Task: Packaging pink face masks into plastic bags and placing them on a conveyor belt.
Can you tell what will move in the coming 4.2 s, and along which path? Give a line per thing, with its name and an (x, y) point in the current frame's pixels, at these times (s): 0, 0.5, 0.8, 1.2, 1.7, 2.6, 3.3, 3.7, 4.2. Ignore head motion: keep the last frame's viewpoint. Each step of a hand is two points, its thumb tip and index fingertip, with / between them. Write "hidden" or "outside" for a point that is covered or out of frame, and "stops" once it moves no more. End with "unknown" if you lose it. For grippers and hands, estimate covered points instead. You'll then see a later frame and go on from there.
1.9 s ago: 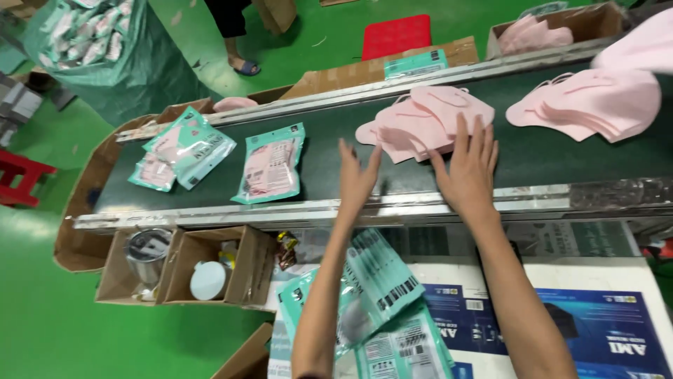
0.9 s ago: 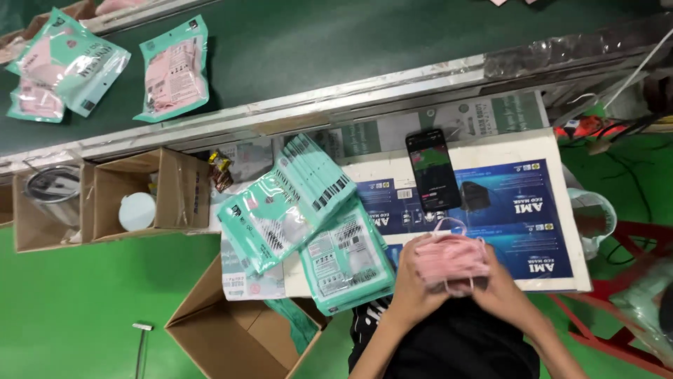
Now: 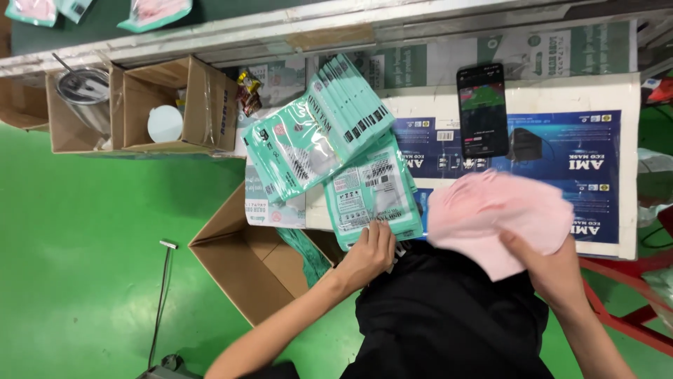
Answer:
stack of pink masks: (500, 219) (474, 270) (436, 298) (556, 288) (503, 239) (479, 202) hidden hidden hidden
teal plastic mask bag: (370, 195) (377, 195) (414, 208) (437, 181) (449, 214) (510, 229) (539, 253) (457, 204) outside
left hand: (377, 242)/(382, 221) (376, 240)/(383, 217) (404, 254)/(422, 229) (418, 232)/(440, 200) (482, 236)/(484, 211) (507, 251)/(514, 217) (470, 254)/(484, 247) (399, 204)/(408, 188) outside
right hand: (507, 235)/(512, 212) (485, 284)/(469, 261) (462, 296)/(436, 270) (511, 290)/(510, 247) (511, 235)/(502, 221) (498, 246)/(498, 228) (531, 249)/(532, 234) (489, 212)/(492, 195) outside

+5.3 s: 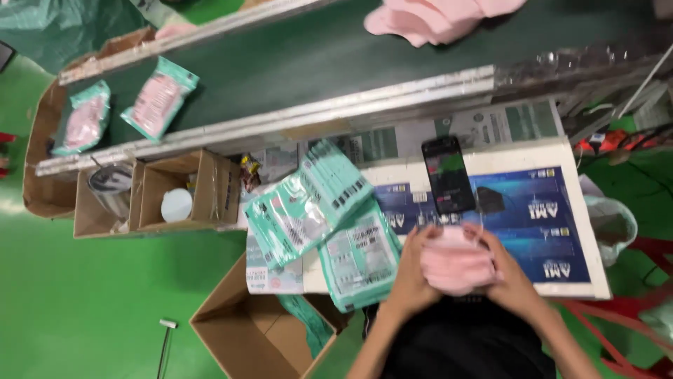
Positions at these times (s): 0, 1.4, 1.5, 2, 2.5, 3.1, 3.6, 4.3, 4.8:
stack of pink masks: (457, 263) (492, 261) (485, 272) (437, 349) (512, 282) (443, 279) (425, 245) hidden hidden
teal plastic mask bag: (360, 256) (357, 250) (361, 246) (391, 271) (392, 259) (411, 260) (429, 250) (470, 280) (456, 283)
left hand: (450, 273)/(429, 225) (371, 296)/(372, 273) (375, 291)/(375, 273) (383, 297)/(391, 273) (441, 283)/(433, 259) (460, 304)/(467, 285) (441, 290)/(447, 272) (448, 274)/(450, 264) (444, 292)/(450, 283)
right hand: (469, 285)/(470, 228) (496, 277)/(503, 244) (490, 287)/(490, 257) (463, 333)/(431, 309) (493, 285)/(504, 253) (461, 286)/(458, 261) (442, 270)/(444, 251) (481, 280)/(476, 264) (483, 287)/(477, 275)

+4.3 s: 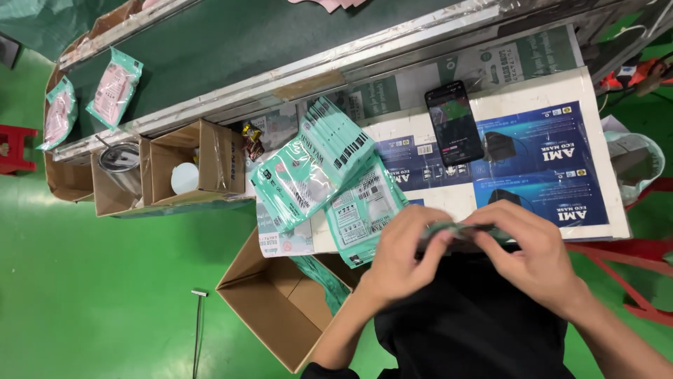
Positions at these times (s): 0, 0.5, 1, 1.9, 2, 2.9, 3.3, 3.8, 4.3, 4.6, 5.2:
teal plastic mask bag: (459, 234) (444, 235) (446, 254) (438, 235) (438, 241) (346, 216) (38, 81) (63, 91) stops
stack of pink masks: (331, 4) (331, 4) (331, 4) (331, 4) (331, 4) (331, 4) (331, 4) (181, 6) (420, 205) (468, 230) (484, 201)
left hand: (440, 232)/(442, 222) (436, 249)/(439, 238) (424, 244)/(428, 234) (430, 248)/(433, 238) (428, 251)/(434, 240) (328, 237)/(307, 199) (95, 113)/(51, 87) (218, 25)/(177, 41) (390, 233)/(348, 181) (455, 247)/(425, 188) (470, 242)/(448, 201)
right hand: (475, 237)/(471, 221) (479, 245)/(471, 232) (461, 262)/(442, 239) (461, 247)/(454, 231) (468, 246)/(460, 233) (403, 189)/(399, 156) (227, 59)/(222, 33) (235, 65)/(232, 26) (442, 222)/(432, 186) (476, 247)/(480, 195) (488, 241)/(496, 197)

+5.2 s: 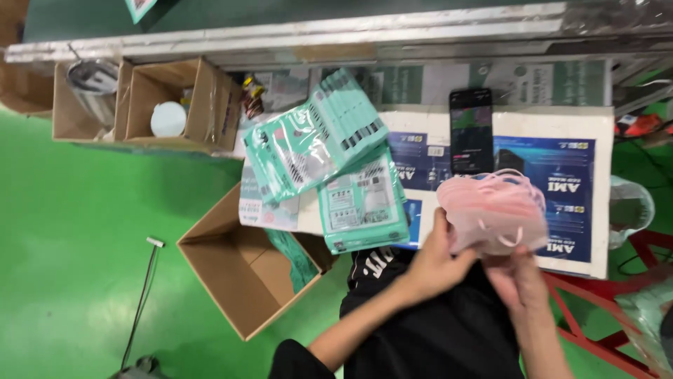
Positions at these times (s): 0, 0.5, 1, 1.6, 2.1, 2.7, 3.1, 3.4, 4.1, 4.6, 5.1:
stack of pink masks: (492, 213) (521, 229) (447, 276) (422, 305) (511, 254) (441, 262) (428, 239) (434, 234) hidden hidden hidden
teal plastic mask bag: (363, 202) (361, 198) (365, 206) (435, 238) (442, 199) (410, 235) (434, 228) (449, 238) (479, 276) (469, 273) (449, 246)
left hand: (485, 253)/(467, 208) (362, 253)/(367, 229) (366, 249)/(370, 230) (411, 264)/(426, 241) (440, 254)/(452, 222) (460, 272)/(466, 246) (480, 297)/(497, 270) (468, 280)/(476, 258) (473, 280)/(477, 272) (459, 281)/(462, 277) (410, 251)/(414, 245)
right hand: (495, 254)/(509, 212) (516, 243)/(535, 215) (462, 295)/(460, 272) (460, 303)/(438, 283) (504, 278)/(518, 239) (458, 270)/(452, 258) (463, 264)/(468, 229) (459, 255)/(462, 238) (487, 282)/(495, 267) (497, 274)/(499, 262) (488, 259)/(489, 242)

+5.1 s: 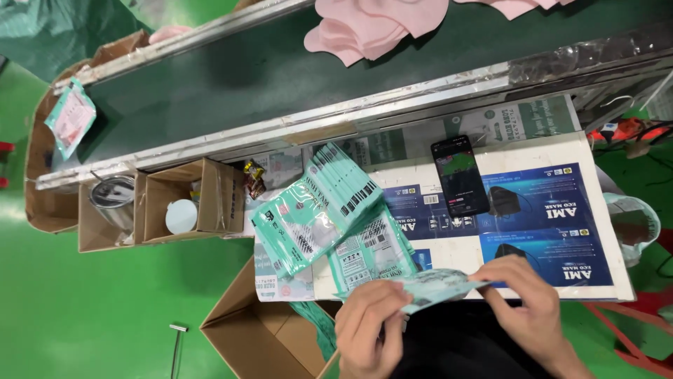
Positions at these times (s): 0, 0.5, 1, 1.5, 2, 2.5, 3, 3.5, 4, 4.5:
teal plastic mask bag: (440, 287) (421, 245) (235, 90) stops
stack of pink masks: (517, 6) (517, 6) (517, 6) (371, 10) (447, 135) (486, 289) (504, 260) (506, 285) (445, 377) (531, 324)
teal plastic mask bag: (368, 258) (368, 258) (368, 258) (368, 258) (368, 258) (368, 258) (368, 258) (358, 274) (419, 302) (467, 282)
left hand: (398, 303)/(398, 298) (392, 265)/(378, 233) (333, 164)/(330, 152) (349, 26)/(308, 26) (398, 175)/(400, 120) (489, 302)/(451, 252) (467, 315)/(451, 289) (368, 314)/(370, 289) (411, 330)/(424, 308) (441, 318)/(451, 286)
right hand: (482, 293)/(477, 277) (469, 225)/(501, 205) (490, 231)/(491, 210) (377, 50)/outside (460, 146)/(517, 53) (489, 300)/(489, 250) (500, 277)/(519, 249) (502, 298)/(517, 260) (472, 363)/(441, 332) (525, 327)/(530, 289)

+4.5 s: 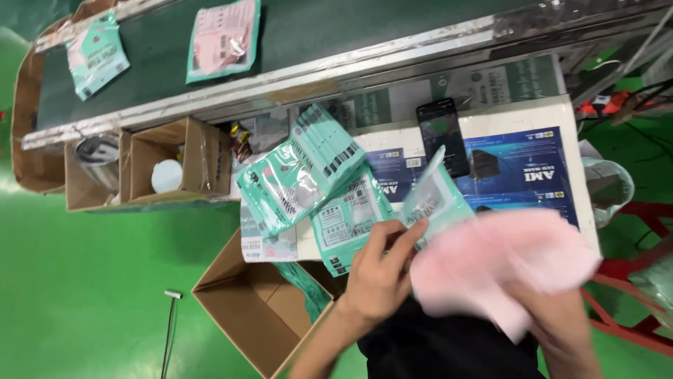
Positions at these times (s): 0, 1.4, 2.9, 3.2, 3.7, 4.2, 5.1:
teal plastic mask bag: (436, 205) (477, 304) (454, 262) (471, 266) (276, 103) (207, 46) (207, 46)
stack of pink masks: hidden hidden outside outside outside outside (465, 231)
left hand: (417, 259)/(427, 226) (459, 279)/(466, 253) (454, 275)/(457, 267) (436, 273)/(441, 267) (253, 118)/(196, 105) outside (462, 254)/(422, 188)
right hand: (500, 273)/(508, 237) (488, 295)/(489, 274) (504, 272)/(499, 257) (520, 274)/(515, 258) (428, 77)/(434, 35) (382, 0)/outside (475, 250)/(490, 192)

